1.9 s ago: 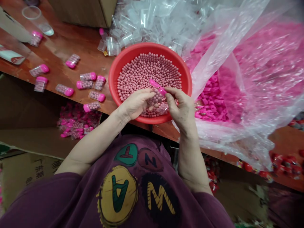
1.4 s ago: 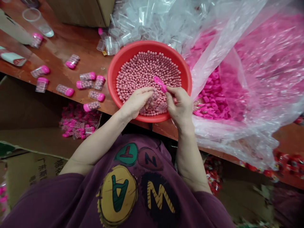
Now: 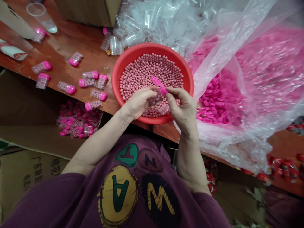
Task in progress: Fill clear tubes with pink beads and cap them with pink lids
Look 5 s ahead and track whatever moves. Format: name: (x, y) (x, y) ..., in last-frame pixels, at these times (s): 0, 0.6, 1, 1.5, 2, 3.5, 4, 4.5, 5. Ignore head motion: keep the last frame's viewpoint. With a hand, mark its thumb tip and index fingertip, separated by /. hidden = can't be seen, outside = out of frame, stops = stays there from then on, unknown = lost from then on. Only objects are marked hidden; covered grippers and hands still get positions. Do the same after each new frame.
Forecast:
clear tube filled with pink beads: (157, 97) (158, 101) (156, 102) (159, 96) (159, 94) (159, 100) (158, 103) (161, 101) (155, 97)
pink flip-top lid: (160, 85) (160, 90) (158, 93) (165, 84) (171, 80) (166, 93) (162, 93) (165, 91) (167, 83)
left hand: (158, 94)/(161, 92) (157, 97)/(161, 95) (157, 96)/(159, 98) (162, 98)/(164, 95) (159, 95)/(161, 86) (157, 104)/(165, 95) (160, 100)/(162, 100) (163, 105)/(167, 96) (157, 100)/(159, 95)
right hand: (166, 94)/(162, 89) (167, 96)/(164, 93) (166, 99)/(162, 97) (170, 92)/(167, 88) (176, 89)/(174, 84) (171, 101)/(167, 98) (166, 101)/(162, 98) (172, 99)/(168, 96) (172, 91)/(167, 86)

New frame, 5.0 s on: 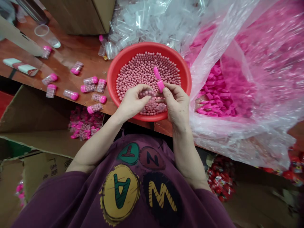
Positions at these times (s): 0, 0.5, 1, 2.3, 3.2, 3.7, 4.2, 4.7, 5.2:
clear tube filled with pink beads: (149, 94) (150, 93) (155, 92) (153, 94) (155, 97) (158, 97) (86, 78) (71, 80) (71, 80)
pink flip-top lid: (159, 79) (155, 78) (159, 70) (150, 83) (157, 89) (158, 89) (85, 73) (64, 76) (64, 76)
clear tube filled with pink beads: hidden hidden hidden hidden hidden hidden (148, 102) (147, 89) (154, 94)
left hand: (151, 97)/(153, 92) (154, 95)/(152, 89) (153, 98)/(153, 86) (157, 88)/(156, 88) (158, 89)/(158, 91) (163, 92)/(161, 92) (103, 75)/(85, 59) (142, 90)/(147, 87) (148, 95)/(148, 97)
right hand: (164, 87)/(160, 83) (160, 87)/(158, 82) (167, 81)/(165, 76) (158, 92)/(152, 90) (151, 105)/(158, 86) (150, 104)/(159, 88) (148, 96)/(146, 96) (148, 86)/(146, 86) (223, 104)/(216, 105)

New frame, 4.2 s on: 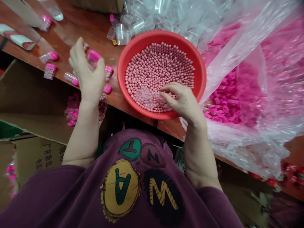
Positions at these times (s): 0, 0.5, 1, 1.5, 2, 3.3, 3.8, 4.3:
clear tube filled with pink beads: (91, 63) (74, 62) (74, 62) (74, 62) (74, 62) (74, 62) (74, 62) hidden
pink flip-top lid: (94, 56) (69, 56) (69, 56) (69, 56) (69, 56) (69, 56) (69, 56) hidden
clear tube filled with pink beads: (159, 99) (160, 84) (163, 91) (191, 83) (172, 91) (165, 99) (167, 99) (167, 91)
clear plastic tube: hidden hidden hidden (199, 92) (199, 92) (175, 91) (178, 90) (179, 92)
left hand: (114, 62)/(97, 39) (154, 84)/(159, 82) (156, 91)/(156, 93) (189, 91)/(185, 89) (170, 98)/(176, 87) (179, 81)/(175, 95) (173, 89)/(170, 95) (171, 76)/(170, 86)
right hand: (160, 93)/(158, 92) (162, 81)/(158, 81) (233, 110)/(225, 110) (210, 113)/(208, 108) (209, 112)/(210, 106) (176, 102)/(172, 99) (169, 97)/(173, 95) (217, 112)/(209, 111)

